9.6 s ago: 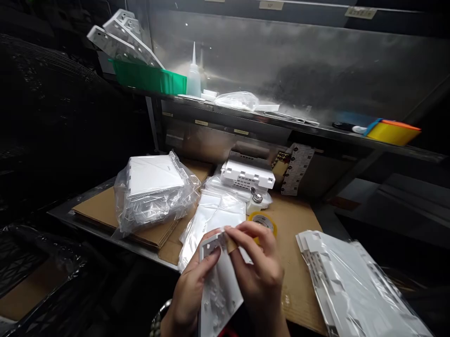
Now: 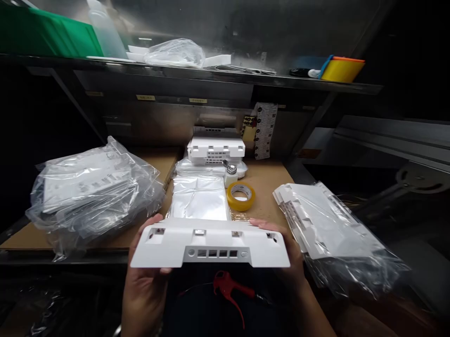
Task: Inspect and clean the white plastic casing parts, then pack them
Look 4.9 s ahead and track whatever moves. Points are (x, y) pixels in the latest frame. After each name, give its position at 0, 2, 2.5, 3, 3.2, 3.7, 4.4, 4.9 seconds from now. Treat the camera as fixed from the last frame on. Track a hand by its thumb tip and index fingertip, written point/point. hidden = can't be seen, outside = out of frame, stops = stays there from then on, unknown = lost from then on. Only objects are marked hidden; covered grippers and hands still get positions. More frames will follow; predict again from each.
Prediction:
white plastic casing panel: (210, 243) (189, 250) (177, 244) (182, 232) (189, 230) (190, 229) (192, 228) (194, 228)
small white wipe: hidden hidden hidden (237, 173) (231, 167) (224, 170) (198, 219) (211, 200)
right hand: (260, 246)/(262, 228) (259, 242)/(250, 230) (232, 195)/(235, 192) (236, 176)/(238, 175) (233, 166)/(234, 166) (227, 172)/(225, 172) (203, 219)/(198, 220) (211, 207)/(207, 209)

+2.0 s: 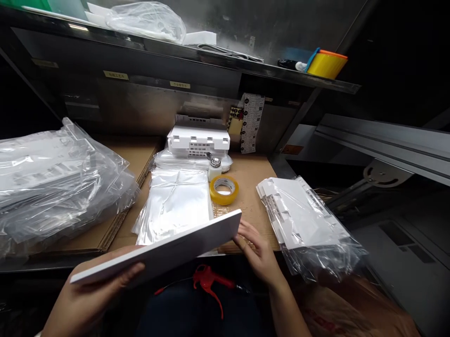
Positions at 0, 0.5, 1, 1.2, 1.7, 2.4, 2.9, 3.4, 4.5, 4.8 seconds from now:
white plastic casing panel: (160, 249) (142, 244) (153, 229) (162, 227) (163, 226) (167, 225) (169, 224) (166, 225) (153, 230) (158, 233)
small white wipe: hidden hidden (220, 166) (214, 160) (206, 162) (172, 215) (188, 195) (168, 217) (235, 175) (252, 192)
left hand: (145, 258)/(139, 249) (127, 263)/(131, 249) (151, 248)/(150, 235) (160, 248)/(161, 233) (161, 246)/(161, 231) (161, 249)/(164, 232) (164, 247)/(166, 230) (163, 246)/(163, 232) (150, 245)/(149, 238) (152, 250)/(154, 243)
right hand: (238, 236)/(229, 225) (215, 189)/(217, 186) (219, 169)/(221, 169) (216, 159)/(218, 159) (208, 164)/(207, 165) (178, 215)/(171, 216) (188, 202)/(182, 204) (179, 208)/(173, 209) (234, 171)/(235, 170) (252, 186)/(254, 184)

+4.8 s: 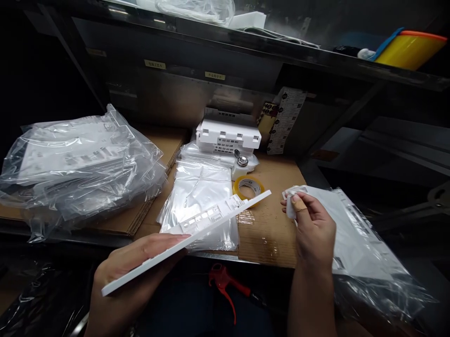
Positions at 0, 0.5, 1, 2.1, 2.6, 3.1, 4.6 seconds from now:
white plastic casing panel: (191, 234) (192, 243) (193, 237) (195, 238) (193, 245) (195, 250) (194, 220)
small white wipe: (290, 201) (293, 214) (227, 223) (214, 235) (293, 193) (316, 211) (183, 280)
left hand: (185, 252)/(188, 245) (183, 262)/(186, 253) (182, 263)/(192, 250) (181, 267)/(194, 256) (187, 265)/(187, 257) (187, 265)/(187, 259) (166, 207)/(190, 195)
right hand: (293, 195)/(293, 192) (294, 209)/(296, 203) (236, 233)/(231, 226) (229, 238)/(218, 233) (296, 196)/(296, 192) (321, 213)/(323, 207) (196, 283)/(179, 281)

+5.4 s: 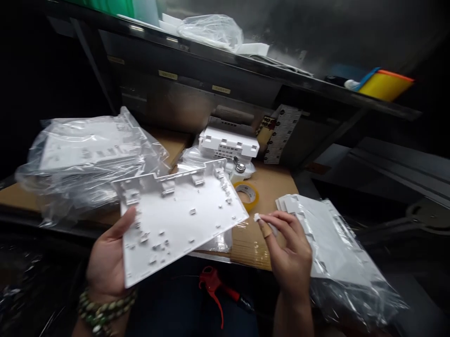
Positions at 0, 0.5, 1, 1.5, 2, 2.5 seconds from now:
white plastic casing panel: (179, 220) (165, 229) (178, 236) (196, 246) (183, 249) (191, 250)
small white wipe: (257, 217) (251, 216) (254, 190) (262, 189) (232, 198) (193, 222)
left hand: (135, 204)/(165, 188) (111, 220)/(137, 210) unknown
right hand: (263, 223)/(259, 218) (256, 223)/(250, 219) (256, 197)/(252, 191) (265, 198)/(266, 192) (243, 209)/(241, 202) (213, 229)/(199, 222)

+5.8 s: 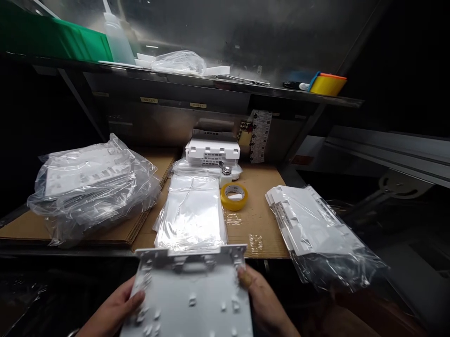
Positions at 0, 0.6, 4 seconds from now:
white plastic casing panel: (190, 295) (266, 243) (324, 219)
clear plastic bag: (193, 212) (193, 206) (323, 236)
right hand: (241, 271)/(224, 270) (307, 248)/(294, 241) (366, 238)/(368, 227)

